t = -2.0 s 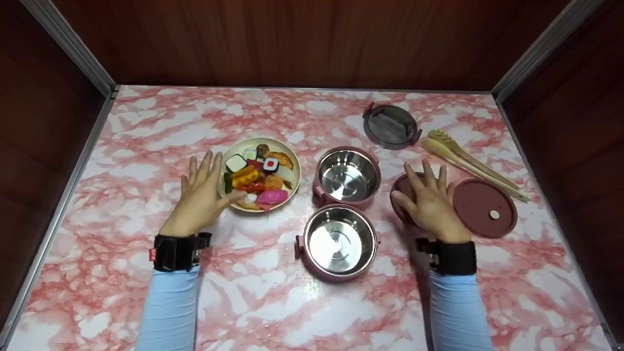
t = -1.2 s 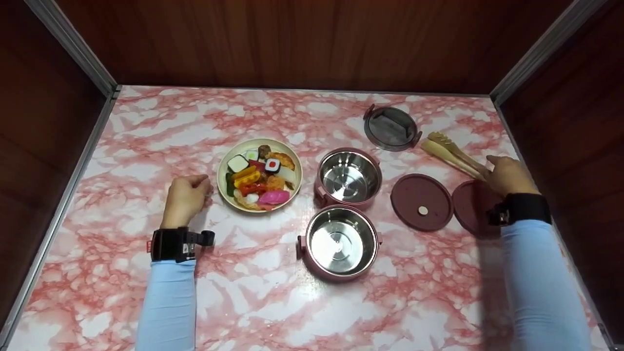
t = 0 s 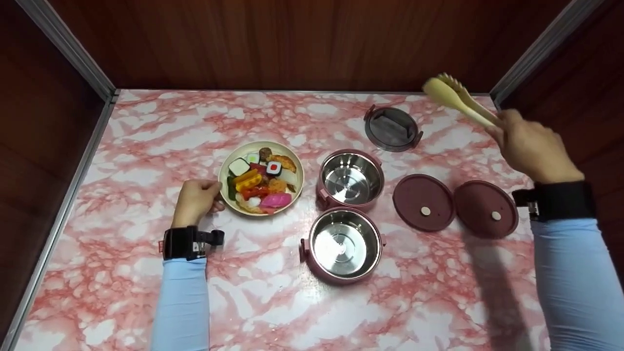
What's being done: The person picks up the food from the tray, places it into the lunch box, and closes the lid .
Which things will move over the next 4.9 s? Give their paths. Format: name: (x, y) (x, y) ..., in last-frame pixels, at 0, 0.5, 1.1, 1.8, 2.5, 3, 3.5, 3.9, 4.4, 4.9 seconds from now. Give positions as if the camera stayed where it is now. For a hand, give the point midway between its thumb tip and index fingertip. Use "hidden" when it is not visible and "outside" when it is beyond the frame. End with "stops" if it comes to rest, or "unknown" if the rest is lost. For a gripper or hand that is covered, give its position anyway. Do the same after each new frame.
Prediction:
cream plastic tongs: (478, 113) (363, 155) (319, 165) (327, 152) (402, 177) (395, 212) (377, 228) (376, 225) (383, 182) (341, 180)
sushi roll with red center: (274, 169) (274, 169) (274, 169) (276, 157) (333, 183) (332, 221) (325, 241) stops
right hand: (495, 123) (378, 155) (334, 164) (343, 152) (417, 173) (410, 207) (394, 224) (390, 220) (397, 177) (351, 176)

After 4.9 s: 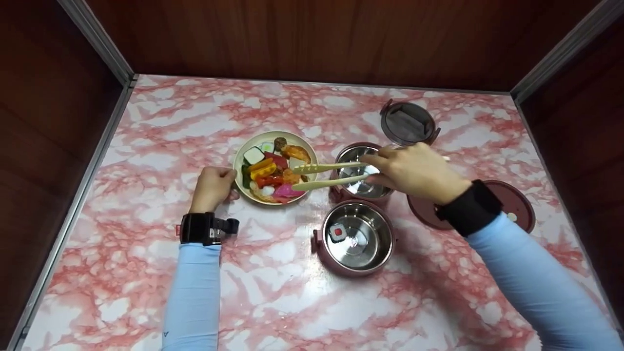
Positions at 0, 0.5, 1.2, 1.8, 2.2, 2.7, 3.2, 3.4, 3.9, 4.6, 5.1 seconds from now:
cream plastic tongs: (359, 172) (343, 178) (337, 182) (334, 178) (350, 163) (414, 160) (432, 210) (421, 215) (413, 213) (424, 161) (400, 142)
purple toy sweet potato: (288, 191) (288, 191) (289, 189) (293, 186) (291, 172) (334, 170) (361, 221) (360, 223) (359, 219) (356, 223) (356, 223)
right hand: (368, 169) (354, 176) (347, 171) (348, 169) (361, 163) (417, 161) (449, 219) (438, 220) (424, 216) (431, 159) (407, 141)

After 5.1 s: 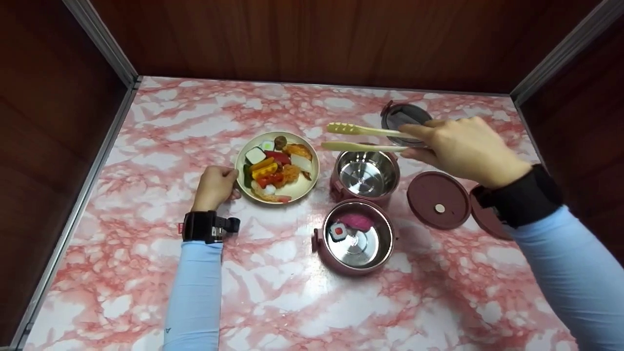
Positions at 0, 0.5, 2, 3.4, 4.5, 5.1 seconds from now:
cream plastic tongs: (400, 141) (355, 166) (354, 159) (417, 230) (412, 227) (402, 162)
orange toy fried chicken piece: (291, 173) (291, 173) (305, 172) (351, 250) (343, 255) (345, 254)
right hand: (406, 140) (363, 165) (372, 156) (428, 237) (424, 230) (405, 163)

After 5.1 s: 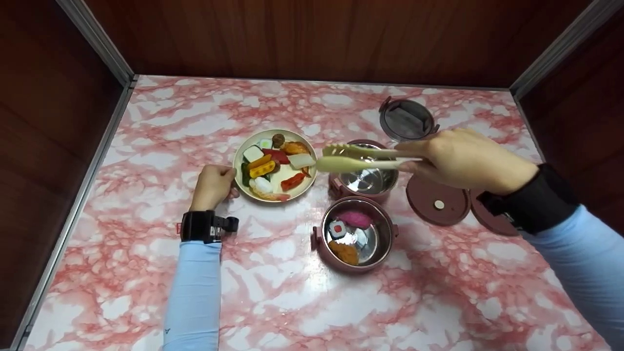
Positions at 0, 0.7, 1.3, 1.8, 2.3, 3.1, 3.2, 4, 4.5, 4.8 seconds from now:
cream plastic tongs: (400, 159) (353, 162) (318, 181) (317, 177) (332, 171) (415, 184) (421, 198) (418, 217) stops
toy shrimp sushi on white rice: (264, 189) (264, 189) (264, 189) (268, 186) (279, 181) (344, 193) (347, 206) (356, 235) stops
right hand: (403, 160) (355, 164) (331, 182) (328, 180) (348, 175) (428, 190) (435, 205) (437, 221) (437, 217) (433, 217)

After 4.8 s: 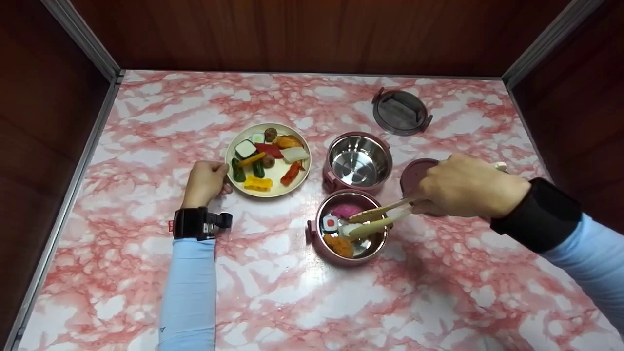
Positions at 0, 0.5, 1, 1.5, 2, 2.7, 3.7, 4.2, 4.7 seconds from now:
cream plastic tongs: (409, 207) (411, 203) (413, 200) (423, 201) (412, 201) (419, 184) (412, 192) (411, 195) (405, 197)
right hand: (426, 208) (431, 206) (436, 200) (441, 201) (433, 198) (424, 187) (419, 190) (423, 195) (413, 197)

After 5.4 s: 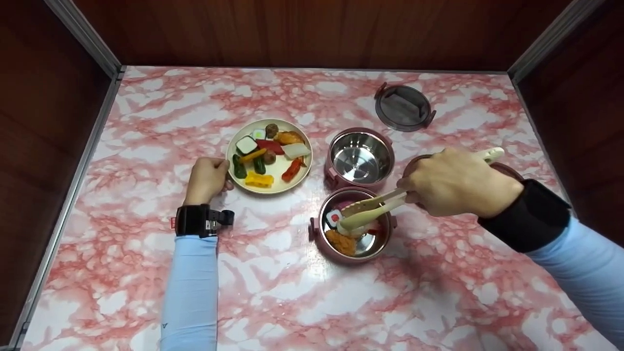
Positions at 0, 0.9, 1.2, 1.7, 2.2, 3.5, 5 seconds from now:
cream plastic tongs: (406, 195) (395, 142) (372, 129) (326, 134) (323, 139) (333, 137) (394, 147)
brown toy meatball: (269, 157) (269, 157) (269, 157) (269, 157) (273, 154) (280, 153) (325, 169)
right hand: (416, 198) (399, 139) (375, 127) (335, 134) (329, 139) (345, 135) (399, 150)

